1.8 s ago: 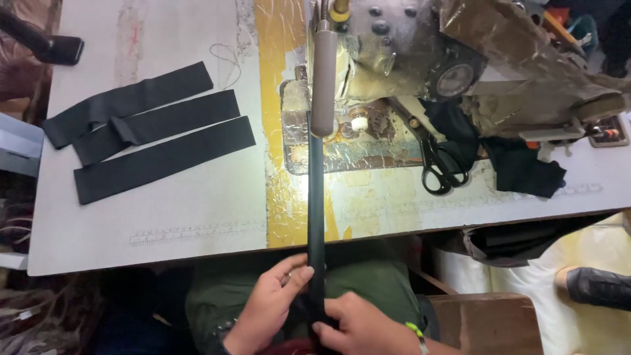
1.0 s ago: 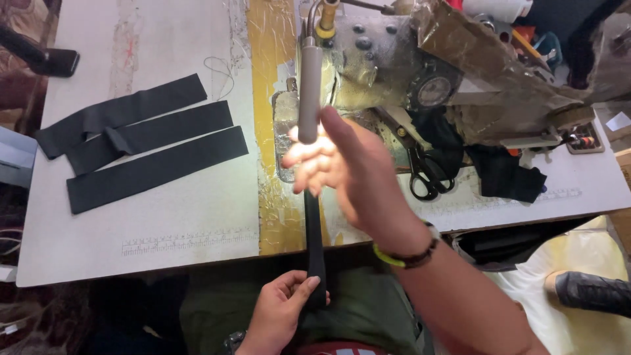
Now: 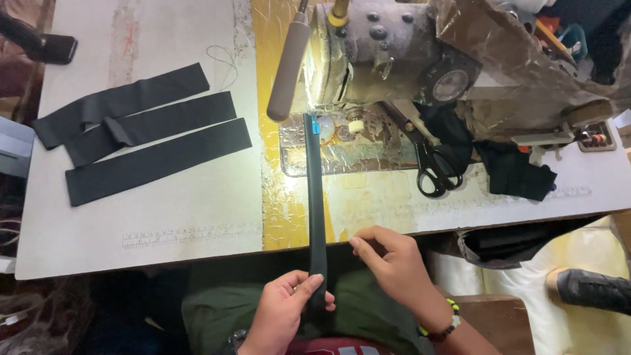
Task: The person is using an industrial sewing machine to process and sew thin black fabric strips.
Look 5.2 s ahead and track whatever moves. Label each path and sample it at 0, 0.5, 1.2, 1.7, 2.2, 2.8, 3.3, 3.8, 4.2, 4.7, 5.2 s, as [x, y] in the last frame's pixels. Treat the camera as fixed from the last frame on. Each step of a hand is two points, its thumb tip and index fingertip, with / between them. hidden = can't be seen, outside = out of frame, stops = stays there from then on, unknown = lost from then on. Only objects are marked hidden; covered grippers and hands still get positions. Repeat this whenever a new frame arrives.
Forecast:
black fabric strip: [317, 232] [317, 227] [318, 215] [312, 204] [320, 182] [316, 205] [317, 195] [315, 196] [315, 191] [314, 186] [316, 160]
left hand: [319, 276]/[322, 285] [321, 283]/[326, 294] [324, 188]/[310, 165] [314, 174]/[309, 168] [324, 208]/[316, 217] [319, 278]/[318, 285] [328, 201]/[324, 164] [310, 188]/[310, 166] [312, 187]/[308, 173] [310, 188]/[306, 176] [309, 183]/[311, 169]
right hand: [354, 241]/[353, 250] [336, 256]/[324, 236] [328, 257]/[317, 250] [323, 195]/[310, 199] [321, 159]/[309, 157] [333, 249]/[326, 236] [332, 265]/[315, 253] [327, 265]/[314, 255] [335, 268]/[324, 260] [324, 259]/[315, 255] [319, 207]/[312, 205]

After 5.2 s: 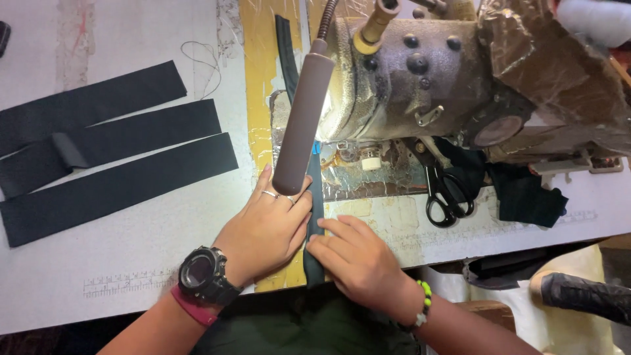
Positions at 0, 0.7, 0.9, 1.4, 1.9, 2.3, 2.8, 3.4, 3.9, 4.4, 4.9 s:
black fabric strip: [317, 192] [318, 193] [306, 198] [315, 211] [320, 215] [322, 215] [318, 207] [311, 175] [312, 163] [311, 153] [308, 132]
left hand: [307, 217]/[310, 199] [322, 238]/[317, 245] [313, 273]/[317, 279] [322, 321]/[332, 330] [323, 325]/[336, 325] [313, 327]/[320, 345] [321, 236]/[310, 186] [318, 232]/[306, 193] [310, 222]/[307, 195] [281, 82]/[280, 151] [294, 89]/[297, 136]
right hand: [323, 257]/[312, 247] [333, 188]/[315, 180] [338, 233]/[341, 233] [333, 286]/[342, 287] [348, 327]/[345, 320] outside/[323, 350] outside/[323, 351] [318, 305]/[309, 295] [314, 247]/[312, 251] [311, 218]/[308, 214] [311, 220]/[308, 216]

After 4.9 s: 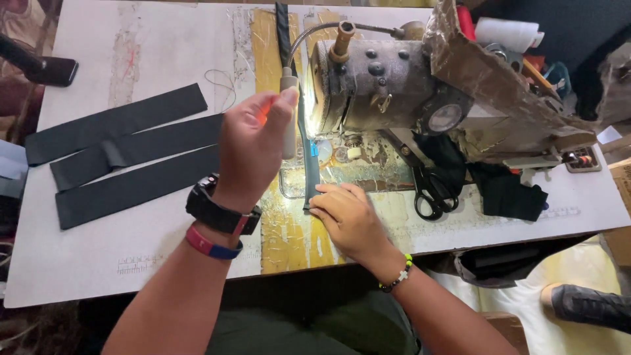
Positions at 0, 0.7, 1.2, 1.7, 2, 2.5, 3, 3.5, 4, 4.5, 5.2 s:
gooseneck sewing lamp with grey head: [288, 116] [271, 109] stops
black fabric strip: [306, 133] [302, 130] [306, 120] [299, 119] [303, 100] [309, 62] [293, 54] [268, 80] stops
black fabric strip: [146, 186] [146, 186] [146, 186] [146, 186] [146, 186] [146, 186] [146, 186] [136, 183] [144, 186] [155, 189] [299, 244]
left hand: [288, 88]/[293, 126] [307, 197]/[311, 210] [305, 203]/[308, 214] [309, 194]/[316, 181] [311, 216]/[317, 204] [305, 172]/[310, 163] [306, 161]/[303, 159] [208, 155]/[206, 160] unknown
right hand: [310, 209]/[308, 207] [314, 211]/[315, 209] [321, 204]/[322, 194] [313, 213]/[311, 212] [314, 212]/[314, 209] [323, 181]/[322, 166] [491, 183]/[515, 160] [514, 180]/[522, 171] [291, 275]/[283, 263] outside [293, 270]/[300, 276]

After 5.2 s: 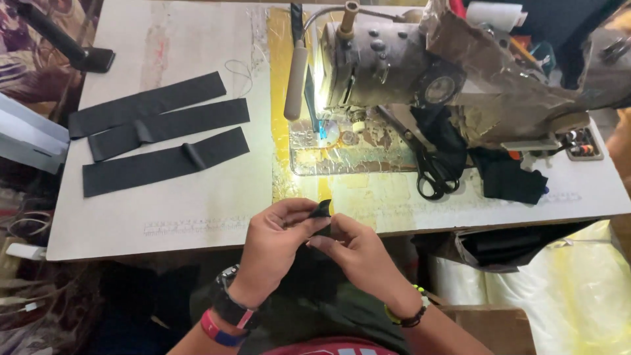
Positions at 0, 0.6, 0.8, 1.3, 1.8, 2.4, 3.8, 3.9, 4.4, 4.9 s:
black fabric strip: [321, 213] [316, 223] [312, 219] [313, 209] [320, 203] [321, 190] [324, 226] [319, 221] [319, 222] [322, 213]
left hand: [324, 221]/[318, 206] [313, 194]/[314, 193] [314, 182]/[308, 189] [310, 165]/[306, 173] [318, 143]/[317, 150] [323, 147]/[317, 142] [322, 264]/[307, 277] [309, 257]/[309, 261] [314, 266]/[322, 273] [327, 263]/[316, 274]
right hand: [314, 239]/[321, 245] [308, 243]/[312, 240] [304, 250]/[312, 238] [309, 239]/[324, 225] [329, 205]/[321, 195] [331, 180]/[317, 181] [311, 276]/[330, 284] [306, 305]/[327, 310] [334, 281]/[341, 281] [332, 263]/[318, 248]

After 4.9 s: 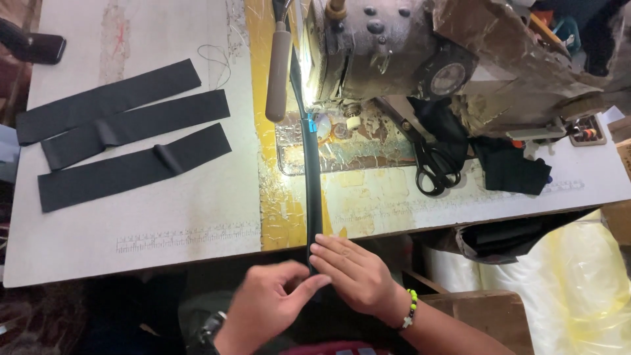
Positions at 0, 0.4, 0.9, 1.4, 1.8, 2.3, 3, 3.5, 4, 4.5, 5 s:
gooseneck sewing lamp with grey head: [278, 77] [278, 77] [278, 77] [278, 77] [269, 59] [275, 52] [287, 82] [285, 75] stops
black fabric strip: [314, 219] [314, 214] [311, 187] [310, 178] [312, 183] stops
left hand: [321, 271]/[310, 284] [310, 178]/[302, 158] [309, 173]/[305, 157] [247, 103]/[260, 133] [270, 35]/[271, 82] [269, 37]/[273, 68] [281, 72]/[279, 104] [203, 253]/[234, 261] [200, 304]/[222, 316] [217, 209]/[221, 218] [236, 202]/[237, 211]
right hand: [327, 275]/[311, 257] [326, 268]/[312, 257] [319, 212]/[308, 212] [312, 170]/[302, 164] [314, 173]/[304, 166] [318, 175]/[307, 173] [320, 172]/[306, 172] [316, 174]/[305, 167] stops

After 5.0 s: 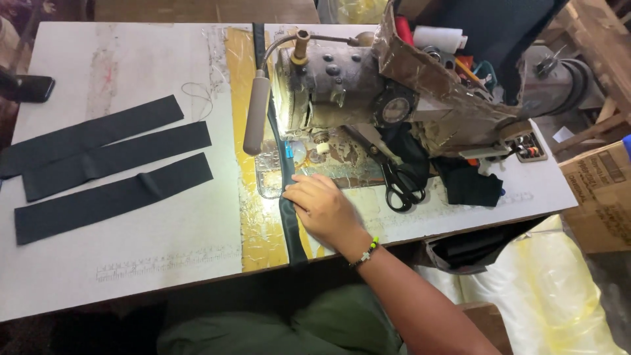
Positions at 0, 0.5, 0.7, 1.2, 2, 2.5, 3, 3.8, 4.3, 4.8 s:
black fabric strip: [288, 211] [289, 210] [288, 210] [290, 209] [292, 218] [291, 216] [290, 214] [288, 201] [290, 185] [290, 187]
left hand: [218, 233]/[219, 242] [368, 352]/outside [332, 338]/outside [270, 313]/[255, 337] [299, 288]/[310, 292] [300, 294]/[303, 304] [301, 222]/[292, 197] [291, 210]/[287, 189] [282, 197]/[284, 194] [296, 232]/[294, 236]
right hand: [291, 201]/[283, 196] [292, 201]/[284, 198] [293, 202]/[286, 199] [295, 255]/[299, 242] [312, 307]/[314, 309] [315, 267]/[303, 255] [302, 275]/[289, 267] [292, 256]/[286, 254] [299, 204]/[285, 206] [314, 192]/[304, 185]

